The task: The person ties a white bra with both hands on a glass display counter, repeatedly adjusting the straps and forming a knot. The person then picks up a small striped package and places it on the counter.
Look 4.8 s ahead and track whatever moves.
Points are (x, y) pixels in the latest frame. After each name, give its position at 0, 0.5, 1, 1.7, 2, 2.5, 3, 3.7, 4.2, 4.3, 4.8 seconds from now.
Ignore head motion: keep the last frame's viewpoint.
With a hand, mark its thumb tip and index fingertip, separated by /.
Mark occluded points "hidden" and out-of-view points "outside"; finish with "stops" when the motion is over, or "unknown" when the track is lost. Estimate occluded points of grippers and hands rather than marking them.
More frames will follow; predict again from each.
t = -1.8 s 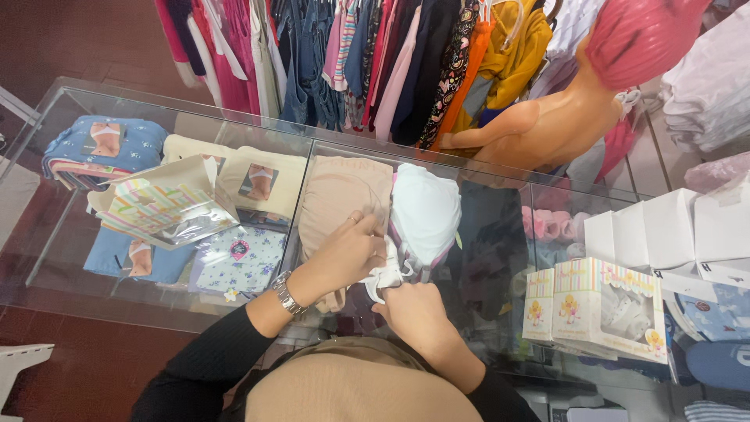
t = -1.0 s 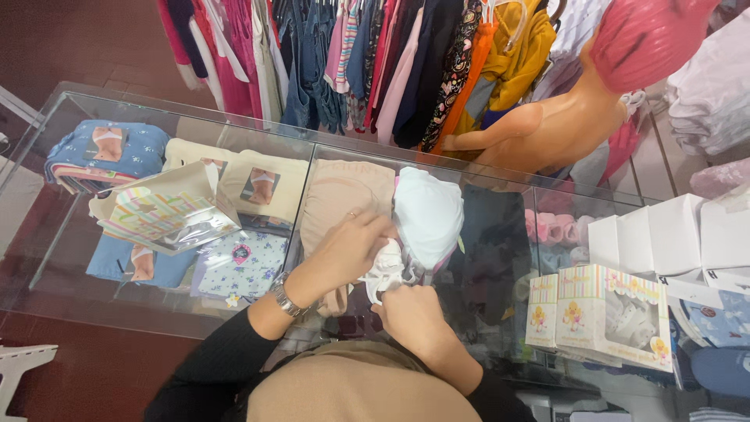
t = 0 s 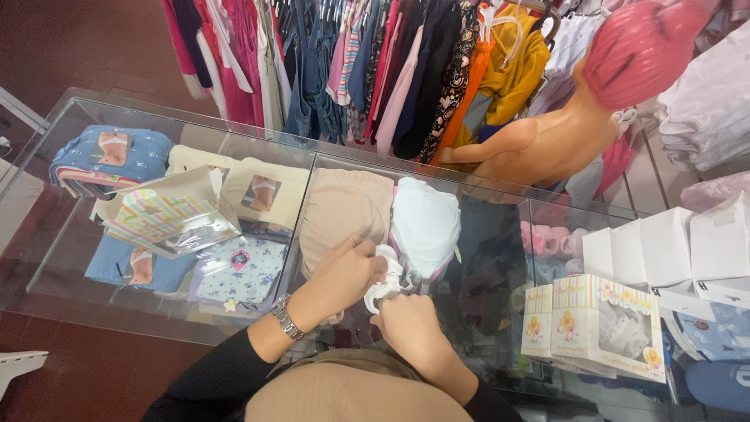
white baby shoe: (387, 279) (396, 273) (387, 271) (380, 275) (381, 275) (380, 277) (380, 280) (380, 290) (386, 293) (385, 292) (381, 303)
left hand: (383, 276)/(375, 275) (374, 276)/(379, 278) (372, 277)/(379, 274) (361, 293)/(353, 302) (342, 290)/(336, 306) (364, 264)/(364, 255) (366, 268)/(361, 273) (382, 270)/(387, 273) (381, 274)/(383, 272) (380, 274)/(382, 270) (378, 279)/(379, 281)
right hand: (373, 319)/(390, 317) (377, 309)/(391, 315) (383, 311)/(394, 319) (372, 315)/(392, 316) (372, 311)/(394, 314) (381, 308)/(391, 296) (406, 292)/(401, 289) (391, 281)/(384, 278) (390, 263)/(393, 260) (389, 270)/(384, 266) (378, 289)/(385, 288)

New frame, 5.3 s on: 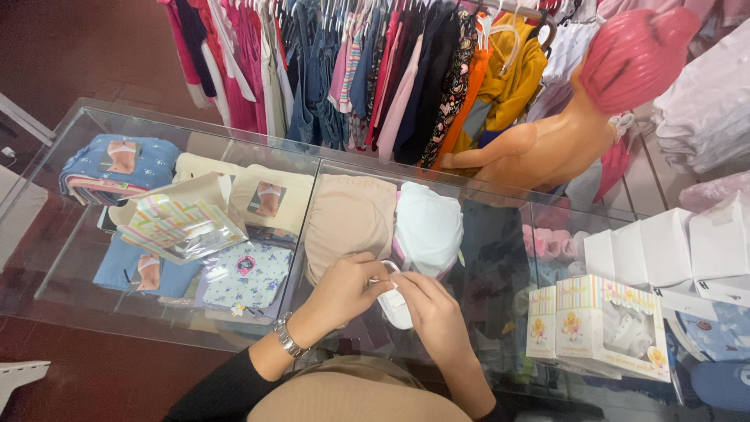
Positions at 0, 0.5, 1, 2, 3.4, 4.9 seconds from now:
left hand: (392, 285)/(385, 284) (382, 285)/(380, 285) (394, 290)/(385, 296) (397, 280)/(402, 264) (393, 288)/(389, 297) (393, 283)/(391, 285)
right hand: (403, 290)/(394, 278) (414, 294)/(415, 299) (393, 297)/(391, 284) (401, 293)/(396, 283) (378, 310)/(383, 311) (400, 283)/(398, 283)

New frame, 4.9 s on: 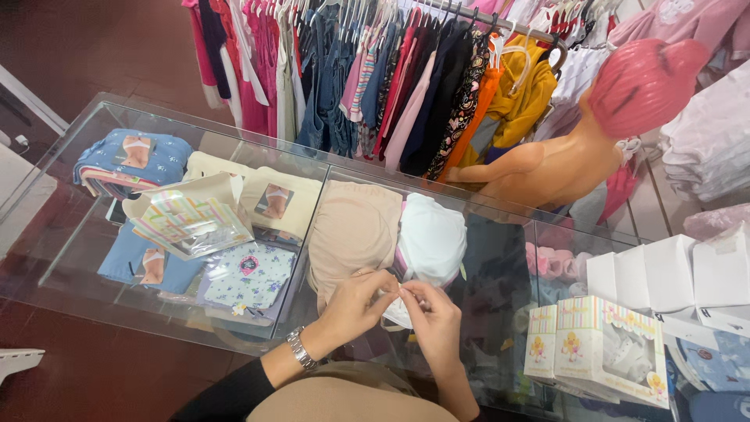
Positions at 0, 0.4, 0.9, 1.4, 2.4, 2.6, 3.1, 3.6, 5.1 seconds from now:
white baby shoe: (397, 309) (396, 305) (394, 305) (392, 297) (394, 298) (394, 298) (395, 298) (396, 283) (402, 287)
right hand: (403, 292)/(401, 293) (399, 299)/(396, 292) (404, 299)/(399, 295) (396, 298)/(398, 302) (402, 291)/(395, 289) (400, 290)/(395, 288) (401, 294)/(395, 290) (402, 294)/(400, 291) (416, 301)/(414, 308)

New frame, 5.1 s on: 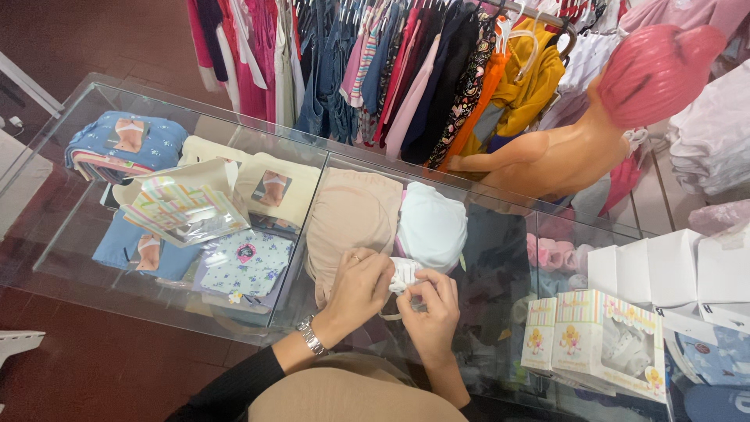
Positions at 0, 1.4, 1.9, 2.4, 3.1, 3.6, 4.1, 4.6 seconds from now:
white baby shoe: (401, 277) (306, 244) (252, 139) (113, 168) (140, 194) (131, 189) (152, 188) hidden
pastel striped shoe box with clear window: (182, 204) (182, 204) (189, 199) (178, 201) (157, 211) (167, 204) (168, 201) (191, 196)
left hand: (386, 269)/(384, 281) (266, 276)/(247, 262) (146, 194)/(147, 183) (146, 221)/(144, 157) (119, 230)/(143, 162) (133, 218)/(146, 156) (134, 214)/(146, 159) (145, 205)/(154, 166)
right hand: (415, 291)/(412, 298) (340, 267)/(361, 204) (287, 126)/(263, 91) (123, 188)/(89, 122) (148, 223)/(134, 184) (145, 211)/(115, 182) (189, 202)/(150, 208) (215, 194)/(202, 197)

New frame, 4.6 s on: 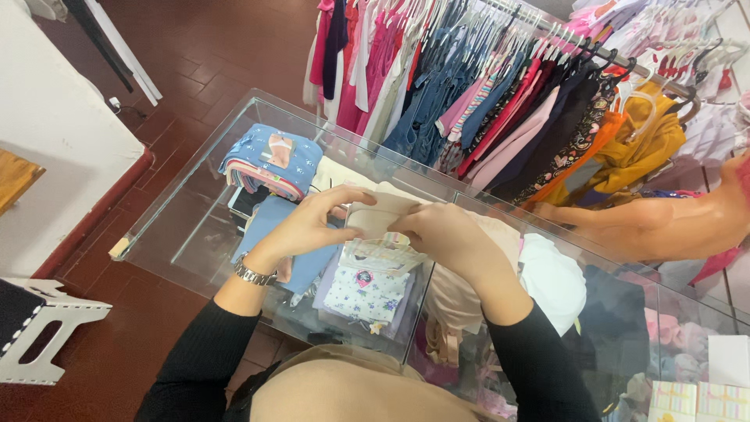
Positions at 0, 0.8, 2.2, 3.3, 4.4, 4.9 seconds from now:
pastel striped shoe box with clear window: (381, 230) (383, 243) (388, 233) (389, 236) (390, 242) (390, 241)
left hand: (362, 238)/(375, 203) (362, 263)/(360, 235) (376, 224)/(379, 226) (386, 259)/(374, 179) (379, 232)/(374, 229) (381, 235)/(377, 231)
right hand: (410, 233)/(394, 232) (408, 274)/(421, 238) (407, 232)/(409, 234) (416, 216)/(404, 210) (408, 230)/(385, 223) (411, 246)/(407, 246)

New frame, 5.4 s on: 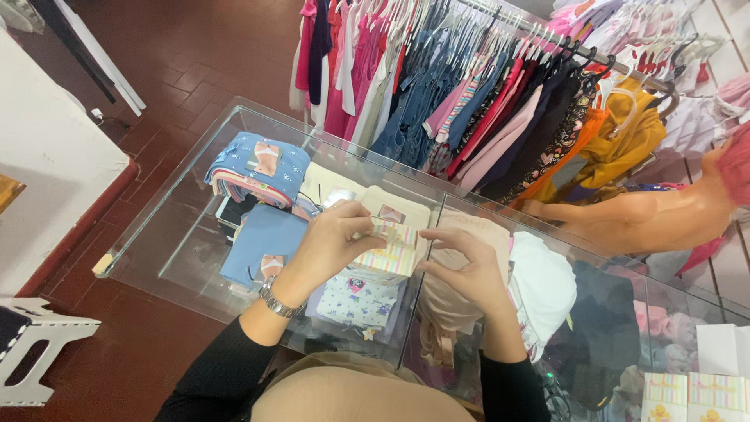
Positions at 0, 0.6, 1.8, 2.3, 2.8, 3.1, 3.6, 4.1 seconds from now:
pastel striped shoe box with clear window: (386, 247) (386, 248) (388, 249) (386, 251) (369, 243) (372, 242) (370, 246) (378, 246)
left hand: (382, 242)/(368, 242) (383, 244)/(365, 243) (381, 242)/(369, 239) (384, 243)/(373, 237) (332, 226)/(340, 203) (349, 232)/(353, 221) (358, 236)/(360, 219) (350, 269)/(341, 209)
right hand: (417, 266)/(422, 233) (411, 261)/(417, 240) (418, 249)/(410, 242) (396, 245)/(399, 225) (375, 234)/(379, 230) (370, 238)/(383, 235) (375, 236)/(380, 232) (432, 268)/(433, 233)

